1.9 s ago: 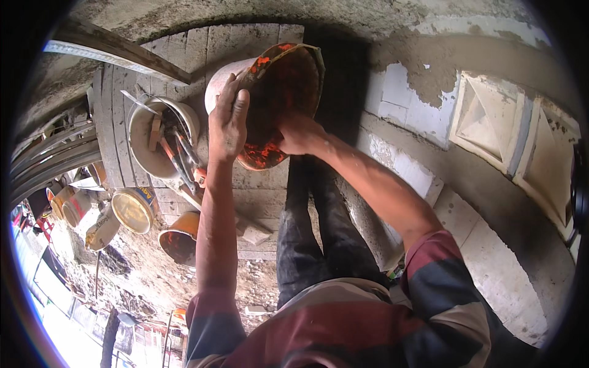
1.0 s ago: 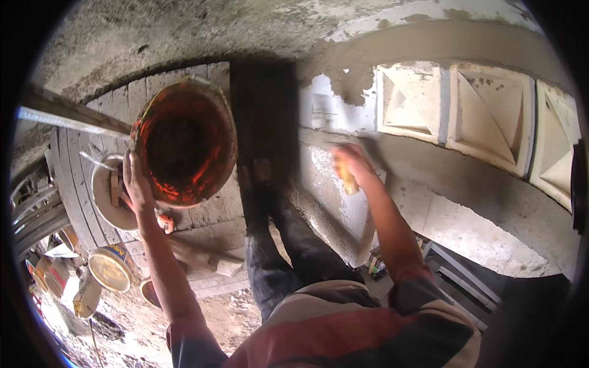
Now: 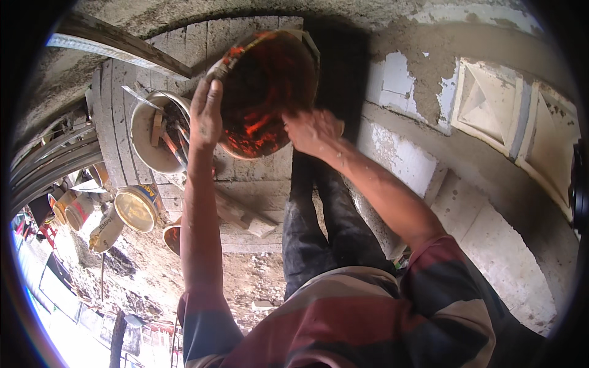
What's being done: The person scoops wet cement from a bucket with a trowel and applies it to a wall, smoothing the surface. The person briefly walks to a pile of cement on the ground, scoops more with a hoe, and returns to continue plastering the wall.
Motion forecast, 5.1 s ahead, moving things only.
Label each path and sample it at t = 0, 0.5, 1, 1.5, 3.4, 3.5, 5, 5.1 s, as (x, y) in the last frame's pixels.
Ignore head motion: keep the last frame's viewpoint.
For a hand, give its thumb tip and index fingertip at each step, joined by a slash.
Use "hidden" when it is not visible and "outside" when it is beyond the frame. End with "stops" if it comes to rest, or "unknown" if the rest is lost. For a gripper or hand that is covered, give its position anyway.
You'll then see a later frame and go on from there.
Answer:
orange cement-stained bucket: (265, 94) (267, 91) (271, 91) (262, 87) (282, 82) (283, 81) (268, 87) (267, 90)
wooden-handled trowel: hidden hidden (269, 119) (299, 110) (427, 115) (422, 112) hidden hidden
left hand: (213, 81)/(221, 72) (237, 71)/(234, 61) (225, 82)/(228, 71) (209, 76)/(211, 69) (238, 69)/(238, 61) (238, 68)/(238, 61) (224, 67)/(227, 60) (225, 68)/(227, 62)
right hand: (291, 127)/(289, 114) (307, 83)/(308, 82) (286, 140)/(288, 132) (319, 135)/(321, 120) (415, 135)/(428, 131) (409, 133)/(423, 127) (307, 100)/(302, 91) (309, 94)/(304, 84)

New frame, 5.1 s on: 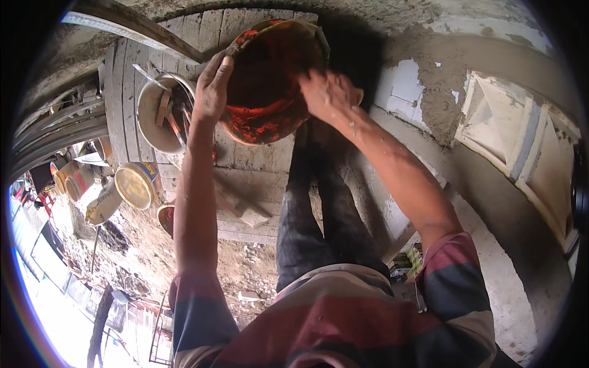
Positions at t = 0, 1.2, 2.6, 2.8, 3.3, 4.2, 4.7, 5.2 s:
wooden-handled trowel: hidden (341, 86) (445, 137) (439, 142) (454, 135) hidden hidden hidden
left hand: (235, 56)/(238, 50) (211, 71)/(208, 68) (235, 64)/(230, 58) (234, 64)/(231, 58) (232, 67)/(229, 59) (248, 64)/(252, 52) (232, 52)/(235, 46) (244, 38)/(246, 34)
right hand: (316, 90)/(313, 80) (356, 113)/(366, 107) (435, 143)/(440, 148) (426, 150)/(438, 152) (450, 116)/(444, 118) (288, 116)/(287, 111) (287, 93)/(286, 92) (304, 85)/(309, 85)

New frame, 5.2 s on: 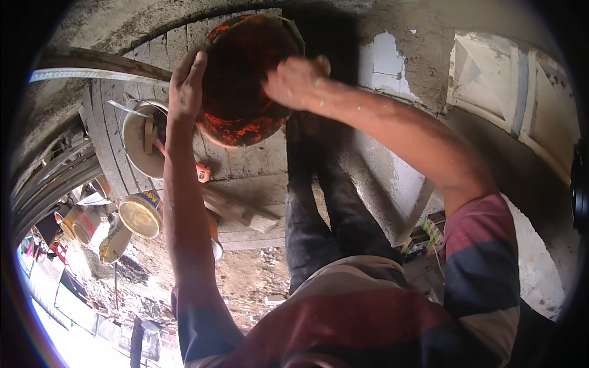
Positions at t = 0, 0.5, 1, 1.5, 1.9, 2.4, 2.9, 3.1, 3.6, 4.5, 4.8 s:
orange cement-stained bucket: (247, 80) (253, 89) (263, 87) (257, 85) (245, 77) (244, 81) (246, 81) (255, 77) (266, 78) (233, 76) (226, 86)
wooden-handled trowel: hidden (258, 124) (264, 117) (269, 110) (280, 79) (325, 55) (403, 96) hidden hidden (314, 83) (356, 87)
left hand: (208, 49)/(210, 45) (214, 80)/(212, 69) (233, 68)/(229, 58) (214, 72)/(214, 62) (189, 76)/(192, 68) (187, 84)/(189, 78) (195, 84)/(193, 77) (214, 69)/(213, 59) (239, 62)/(238, 50) (179, 60)/(184, 53) (165, 85)/(167, 80)
right hand: (280, 82)/(286, 81) (255, 120)/(258, 127) (280, 81)/(288, 79) (287, 123)/(292, 118) (308, 102)/(310, 96) (348, 81)/(353, 75) (392, 95)/(393, 99) (304, 84)/(306, 72) (291, 71)/(292, 71) (333, 108)/(341, 100) (362, 109)/(369, 104)

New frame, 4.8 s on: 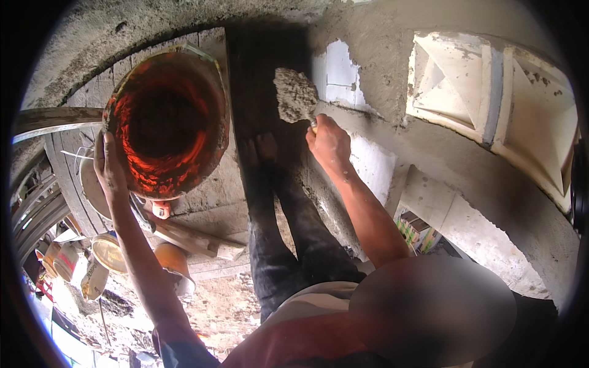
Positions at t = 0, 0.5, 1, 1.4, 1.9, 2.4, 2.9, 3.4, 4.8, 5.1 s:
orange cement-stained bucket: (167, 125) (169, 125) (186, 120) (185, 120) (183, 123) (184, 124) (189, 123) (181, 129) (197, 129) (190, 125)
wooden-handled trowel: (302, 105) (380, 154) (345, 135) (368, 165) (316, 120) (349, 125) (365, 144) (370, 163) hidden (204, 129)
left hand: (106, 135)/(110, 126) (111, 133)/(110, 126) (131, 120)/(128, 112) (134, 123)/(128, 115) (131, 132)/(125, 125) (133, 131)/(131, 124) (141, 129)/(135, 121) (135, 137)/(134, 130) (158, 112)/(157, 96) (142, 112)/(144, 101)
right hand: (310, 129)/(318, 122) (375, 154)/(373, 158) (341, 145)/(344, 151) (356, 180)/(365, 180) (332, 137)/(329, 139) (347, 141)/(350, 143) (356, 159)/(360, 160) (360, 187)/(370, 181) (217, 158)/(214, 149) (231, 145)/(232, 138)

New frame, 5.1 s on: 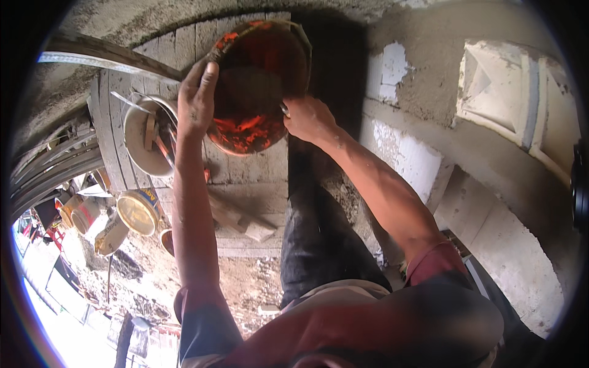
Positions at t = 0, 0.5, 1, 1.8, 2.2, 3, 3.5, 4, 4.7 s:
orange cement-stained bucket: (257, 86) (220, 63) (214, 67) (236, 57) (245, 57) (231, 54) (229, 52) (216, 64) (241, 50)
wooden-handled trowel: (265, 98) (359, 83) (344, 84) hidden hidden (251, 76) (274, 66) (327, 55) hidden
left hand: (214, 62)/(213, 57) (164, 76)/(163, 57) (164, 78)/(155, 69) (200, 28)/(195, 24) (227, 24)/(223, 18) (185, 33)/(189, 34) (186, 20)/(181, 23) (153, 57)/(151, 57) (202, 25)/(200, 25)
right hand: (289, 117)/(291, 111) (365, 110)/(373, 104) (360, 103)/(357, 103) (257, 60)/(251, 49) (262, 59)/(262, 55) (278, 94)/(277, 87) (309, 91)/(310, 81) (344, 77)/(348, 73) (257, 56)/(260, 46)

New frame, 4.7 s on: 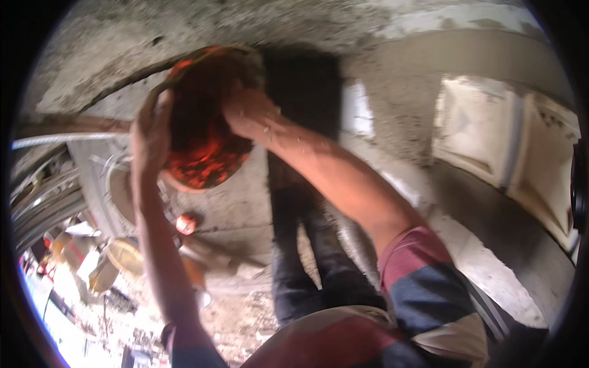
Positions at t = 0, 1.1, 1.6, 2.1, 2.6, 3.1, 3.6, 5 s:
orange cement-stained bucket: (210, 116) (203, 118) (219, 122) (217, 132) (204, 127) (207, 136) (202, 133) (184, 124)
wooden-handled trowel: hidden hidden hidden (251, 145) (219, 132) (217, 143) (216, 154) (318, 106)
left hand: (166, 94)/(166, 89) (158, 83)/(162, 79) (193, 83)/(189, 72) (194, 97)/(192, 82) (154, 103)/(155, 95) (165, 110)/(164, 99) (153, 110)/(155, 101) (125, 126)/(130, 117)
right hand: (227, 114)/(230, 101) (224, 103)/(231, 95) (247, 137)/(245, 129) (249, 149)/(259, 150) (216, 131)/(216, 122) (214, 125)/(222, 120) (206, 144)/(212, 166) (330, 135)/(338, 128)

